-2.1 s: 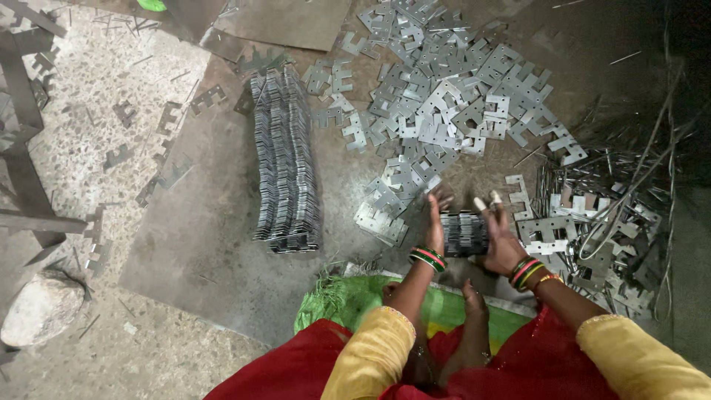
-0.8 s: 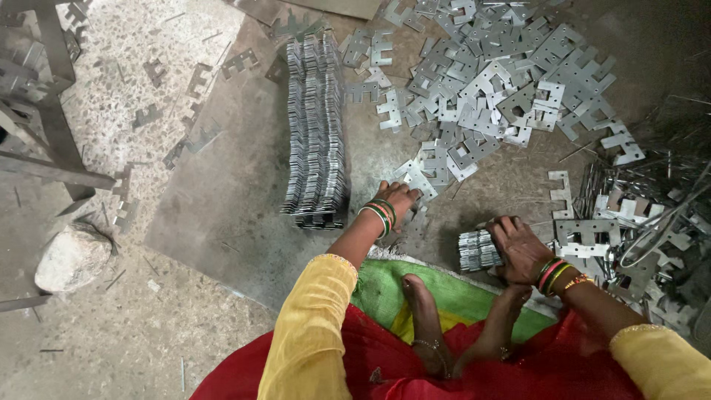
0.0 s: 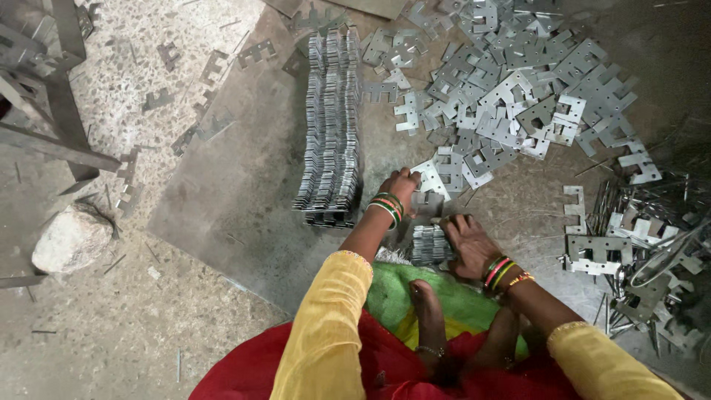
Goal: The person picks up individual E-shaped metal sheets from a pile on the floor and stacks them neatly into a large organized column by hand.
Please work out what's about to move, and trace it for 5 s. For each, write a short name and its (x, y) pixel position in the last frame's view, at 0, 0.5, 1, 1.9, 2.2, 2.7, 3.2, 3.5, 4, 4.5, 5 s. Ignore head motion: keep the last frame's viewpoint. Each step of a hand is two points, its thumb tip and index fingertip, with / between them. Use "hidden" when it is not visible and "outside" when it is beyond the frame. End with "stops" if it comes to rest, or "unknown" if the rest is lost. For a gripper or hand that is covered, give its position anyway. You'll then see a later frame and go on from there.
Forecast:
short stack of E-shaped metal sheets: (433, 243) (415, 231) (419, 233) (429, 235) (429, 235) (429, 235) (429, 235) (425, 230) (419, 225) (415, 221) (407, 208)
small bunch of E-shaped metal sheets: (425, 198) (423, 196) (425, 194) (419, 201) (409, 199) (407, 207) (428, 195) hidden hidden hidden hidden
left hand: (409, 216)/(415, 180) (408, 211)/(409, 183) (406, 212)/(404, 183) (415, 206)/(411, 201) (423, 205)/(408, 198) (415, 200)/(408, 201) (419, 201)/(404, 176) (403, 185)/(408, 190) (390, 180)/(408, 177) (397, 185)/(395, 187) (403, 180)/(391, 176)
right hand: (454, 265)/(446, 221) (432, 254)/(426, 210) (435, 253)/(433, 212) (431, 226)/(441, 177) (422, 189)/(416, 182) (462, 166)/(460, 150) (446, 193)/(450, 182) (430, 208)/(437, 181) (432, 245)/(438, 192) (425, 239)/(420, 189) (460, 206)/(479, 170)

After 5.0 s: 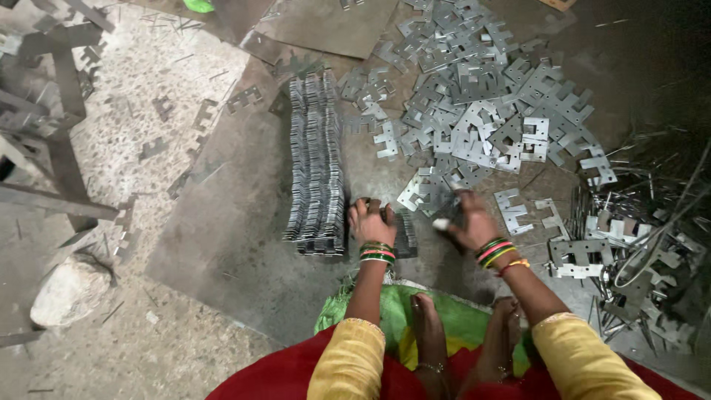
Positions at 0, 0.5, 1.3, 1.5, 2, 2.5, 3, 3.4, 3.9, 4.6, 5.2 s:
short stack of E-shaped metal sheets: (397, 233) (378, 221) stops
thick bundle of E-shaped metal sheets: hidden hidden (443, 188) (452, 178) (446, 191) (430, 177) (440, 187) (438, 191) (436, 185) (431, 186) (429, 189)
E-shaped metal sheet: (513, 211) (555, 219) hidden hidden hidden hidden hidden hidden hidden hidden hidden
left hand: (391, 207)/(380, 204) (448, 196)/(416, 172) (446, 176)/(437, 168) (429, 160)/(441, 162) (451, 188)/(445, 177) (436, 173)/(426, 167) (443, 185)/(435, 171) (424, 169)/(434, 169) (412, 167)/(429, 165) stops
right hand: (447, 228)/(461, 193) (517, 216)/(521, 212) (515, 154)/(509, 140) (496, 150)/(490, 131) (513, 156)/(519, 150) (527, 161)/(530, 152) (533, 181)/(539, 170) (488, 182)/(487, 165) (490, 174)/(488, 160) (479, 185)/(474, 165) (512, 173)/(530, 159)

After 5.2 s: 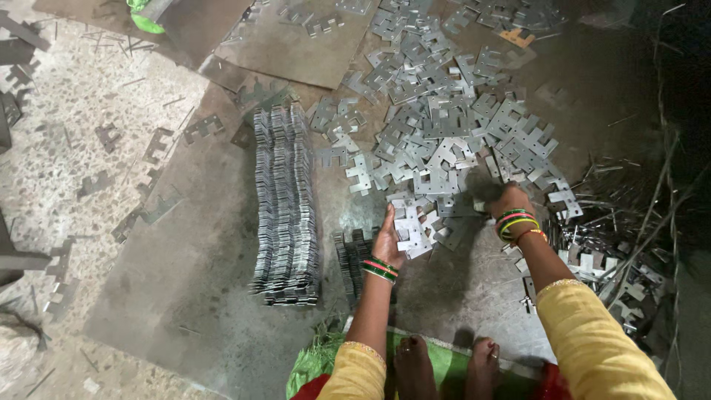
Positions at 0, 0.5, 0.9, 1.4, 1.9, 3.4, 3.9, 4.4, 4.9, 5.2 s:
thick bundle of E-shaped metal sheets: (412, 228) (413, 228) (405, 225) (404, 221) (424, 228) (428, 234) (396, 225) (390, 224) (400, 229) (396, 225)
left hand: (389, 204)/(412, 203) (389, 204)/(417, 208) (378, 201)/(409, 201) (409, 213)/(406, 197) (403, 202)/(410, 207) (403, 201)/(408, 207) (389, 201)/(396, 202) (385, 202)/(388, 200) (385, 200)/(401, 207) (390, 203)/(397, 203)
right hand: (490, 205)/(506, 191) (461, 214)/(461, 196) (507, 222)/(503, 212) (472, 231)/(461, 217) (444, 234)/(442, 208) (440, 238)/(440, 215) (451, 194)/(440, 174) (457, 214)/(451, 197) (456, 216)/(444, 200) (431, 238)/(438, 220)

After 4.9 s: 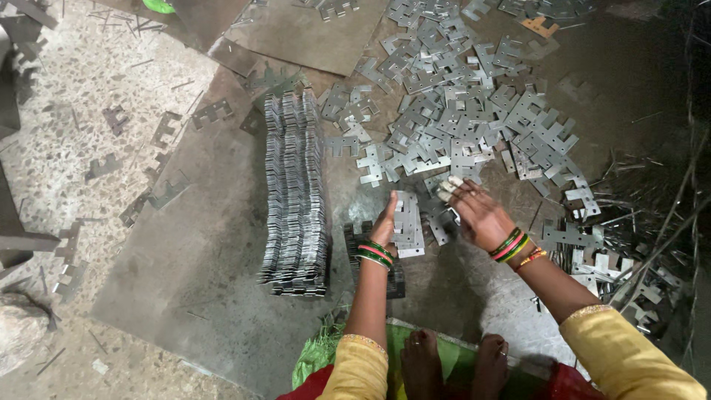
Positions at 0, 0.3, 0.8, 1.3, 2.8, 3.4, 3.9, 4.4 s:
thick bundle of E-shaped metal sheets: (407, 223) (402, 220) (409, 220) (408, 221) (393, 217) (385, 216) (385, 218) (392, 219)
left hand: (392, 194)/(408, 201) (397, 197)/(403, 198) (385, 195)/(410, 196) (395, 194)/(405, 193) (373, 194)/(398, 196) (368, 194)/(384, 194) (353, 195)/(387, 191) (364, 192)/(397, 195)
right hand: (464, 212)/(452, 195) (438, 234)/(445, 216) (450, 178)/(459, 163) (474, 194)/(473, 175) (467, 194)/(448, 179) (420, 205)/(428, 176) (420, 208)/(411, 191) (449, 211)/(448, 196)

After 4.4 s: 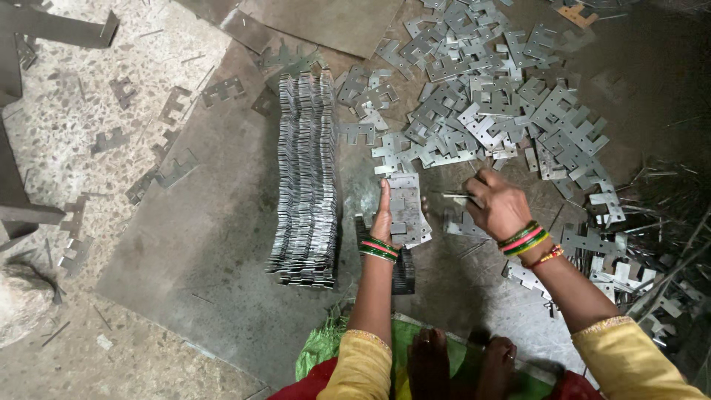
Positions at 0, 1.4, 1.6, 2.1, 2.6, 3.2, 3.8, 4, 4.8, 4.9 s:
thick bundle of E-shaped metal sheets: (407, 211) (431, 216) (443, 223) (447, 227) (448, 228) (450, 230) (451, 224) (453, 226) (437, 217) (437, 219)
E-shaped metal sheet: hidden hidden hidden hidden hidden (508, 288) (508, 288) (488, 298) hidden hidden
left hand: (380, 181)/(413, 186) (440, 210)/(438, 197) (441, 206)/(442, 199) (432, 202)/(444, 200) (437, 199)/(448, 197) (450, 208)/(452, 203) (445, 206)/(450, 201) (443, 204)/(449, 198) (427, 196)/(436, 196) (428, 197)/(436, 196)
right hand: (468, 206)/(468, 191) (541, 187)/(546, 169) (522, 202)/(521, 188) (531, 189)/(535, 169) (542, 173)/(552, 158) (534, 170)/(559, 150) (500, 256)/(508, 238) (481, 314)/(496, 273) (483, 150)/(495, 120) (486, 157)/(492, 136)

